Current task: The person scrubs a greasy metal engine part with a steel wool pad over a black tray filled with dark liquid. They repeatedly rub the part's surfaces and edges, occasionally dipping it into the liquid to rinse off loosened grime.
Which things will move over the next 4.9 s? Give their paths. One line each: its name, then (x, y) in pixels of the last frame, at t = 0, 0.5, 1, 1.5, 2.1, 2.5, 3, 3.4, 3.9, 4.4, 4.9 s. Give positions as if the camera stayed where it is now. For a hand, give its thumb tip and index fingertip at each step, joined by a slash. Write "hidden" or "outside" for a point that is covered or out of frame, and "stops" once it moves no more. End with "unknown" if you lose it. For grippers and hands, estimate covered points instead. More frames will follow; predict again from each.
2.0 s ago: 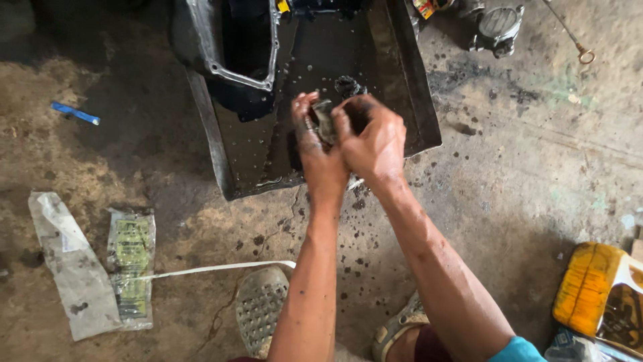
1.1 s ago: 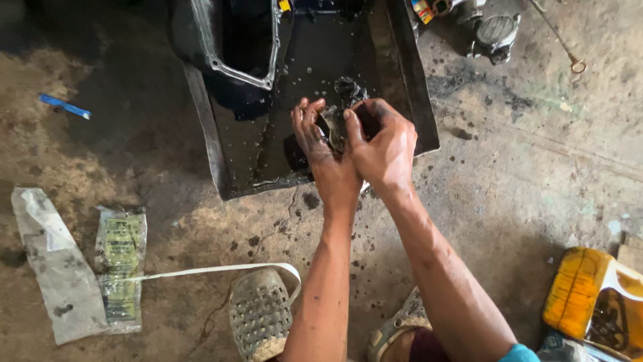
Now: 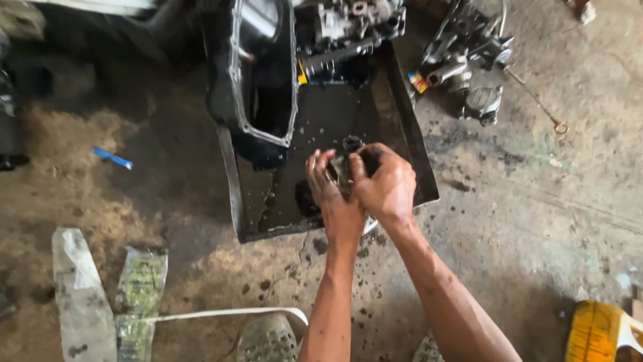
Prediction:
grey metal engine bracket: (342, 173) (350, 185) (343, 178) (342, 169) (347, 171) (349, 174) stops
small dark scouring pad: hidden (351, 164) (349, 166) (358, 159) (368, 153) (364, 172) (364, 175) (363, 176) (363, 175) (362, 175) hidden
left hand: (359, 172)/(329, 152) (368, 177)/(339, 164) (361, 171)/(340, 162) (368, 163)/(342, 157) (380, 185)/(353, 162) (366, 190)/(355, 166) (362, 188)/(355, 166) (360, 189)/(355, 168) (361, 189)/(355, 167) (360, 191)/(350, 152) (364, 189)/(348, 150)
right hand: (354, 155)/(360, 153) (363, 168)/(360, 159) (358, 171)/(358, 164) (362, 162)/(363, 154) (371, 164)/(373, 146) (369, 175)/(371, 169) (370, 175)/(370, 171) (369, 177)/(370, 175) (369, 179)/(371, 174) (370, 175)/(371, 171) (370, 172)/(371, 167)

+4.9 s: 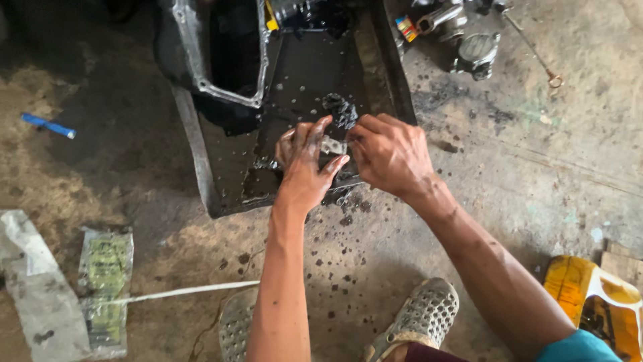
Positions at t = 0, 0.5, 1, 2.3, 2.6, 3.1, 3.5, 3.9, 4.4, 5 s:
small dark scouring pad: hidden hidden hidden (344, 145) (344, 145) (343, 144) (347, 144) (345, 145) (343, 143) (349, 128)
left hand: (348, 161)/(329, 117) (347, 164)/(329, 115) (347, 163)/(328, 118) (342, 160)/(331, 131) stops
right hand: (355, 142)/(356, 137) (358, 140)/(346, 137) (363, 139)/(347, 135) (351, 148)/(353, 145) (352, 148)/(351, 143) (350, 144)/(351, 141) (354, 142)/(356, 137) (350, 145)/(351, 139) (351, 141)/(351, 137) (356, 133)/(357, 119)

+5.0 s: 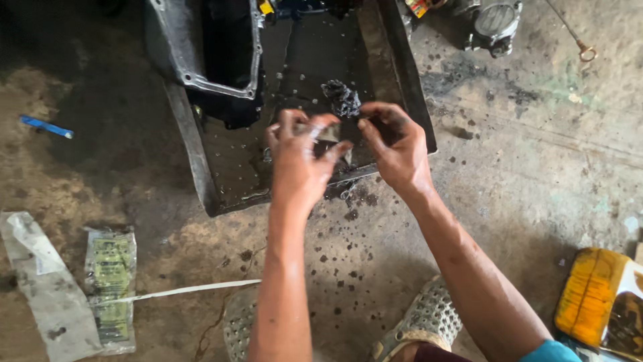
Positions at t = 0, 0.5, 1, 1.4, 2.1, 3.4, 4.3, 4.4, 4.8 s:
grey metal engine bracket: (331, 136) (321, 127) (317, 127) (305, 125) (327, 122) stops
small dark scouring pad: (355, 120) (332, 124) (328, 118) (324, 118) (346, 120) (349, 123) stops
left hand: (349, 151)/(337, 121) (338, 143)/(326, 116) (332, 141)/(319, 109) (325, 135)/(310, 107) (352, 136)/(340, 110) (348, 140)/(332, 116) stops
right hand: (362, 124)/(363, 109) (342, 124)/(343, 115) (336, 114)/(336, 108) (331, 119)/(331, 112) (356, 119)/(355, 115) (356, 123)/(358, 121) (355, 126)/(359, 124) (356, 120)/(360, 116) (352, 124)/(356, 119)

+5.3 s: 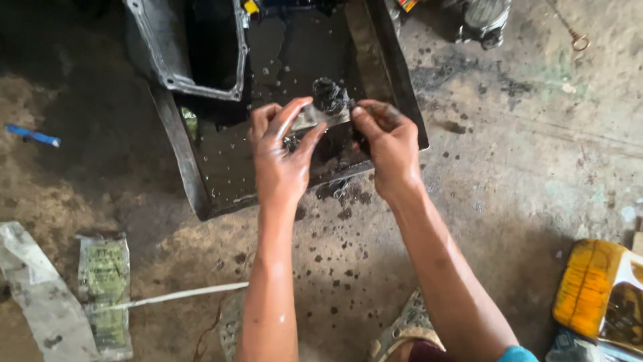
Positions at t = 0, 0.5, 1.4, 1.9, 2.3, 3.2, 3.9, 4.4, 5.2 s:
grey metal engine bracket: (316, 116) (322, 114) (307, 120) (299, 136) (326, 125) stops
small dark scouring pad: (354, 107) hidden hidden (322, 131) (344, 137) stops
left hand: (324, 132)/(308, 101) (306, 143)/(302, 121) (285, 149)/(285, 139) (315, 146)/(304, 121) (333, 140)/(335, 113) (331, 140)/(337, 114) (330, 144)/(336, 115) stops
right hand: (358, 112)/(357, 107) (328, 119)/(329, 121) (302, 138)/(309, 138) (330, 141)/(330, 126) (351, 142)/(350, 131) (351, 142)/(350, 126) (349, 145)/(351, 124) (349, 151)/(349, 129) (345, 152)/(346, 127)

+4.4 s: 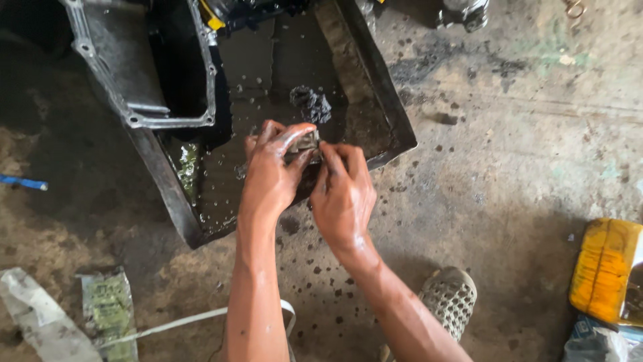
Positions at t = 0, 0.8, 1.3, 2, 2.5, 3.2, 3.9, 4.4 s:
left hand: (309, 157)/(312, 127) (306, 158)/(311, 128) (309, 160)/(313, 129) (311, 155)/(314, 127) (312, 159)/(316, 128) (316, 160)/(317, 129) (315, 162)/(313, 129) (286, 153)/(281, 131)
right hand: (327, 165)/(323, 143) (323, 166)/(320, 141) (324, 161)/(323, 134) (321, 175)/(318, 143) (327, 164)/(323, 140) (333, 160)/(330, 144) (336, 151)/(335, 135) (318, 152)/(320, 139)

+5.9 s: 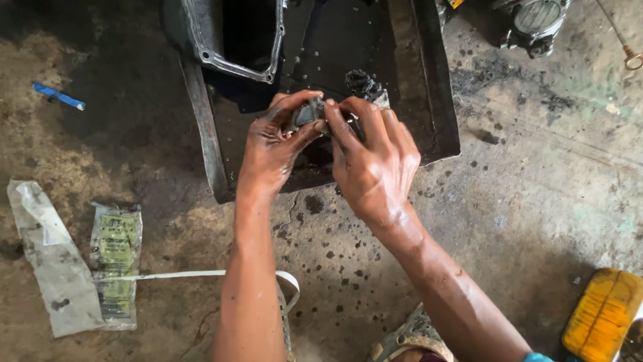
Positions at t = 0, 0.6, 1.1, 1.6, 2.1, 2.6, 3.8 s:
grey metal engine bracket: (316, 111) (332, 111) (330, 114) (324, 118) (340, 111) (340, 104) (337, 103)
small dark scouring pad: (328, 111) (335, 120) (340, 119) (339, 122) (388, 101) (345, 128) (375, 95)
left hand: (326, 129)/(319, 96) (329, 126)/(321, 93) (331, 133)/(323, 98) (329, 138)/(323, 105) (316, 128)/(307, 100) (316, 121)/(308, 98) (346, 127)/(339, 96)
right hand: (340, 140)/(327, 105) (344, 143)/(336, 108) (349, 144)/(341, 108) (351, 148)/(341, 111) (390, 113)/(391, 102) (352, 122)/(351, 119) (381, 110)/(386, 85)

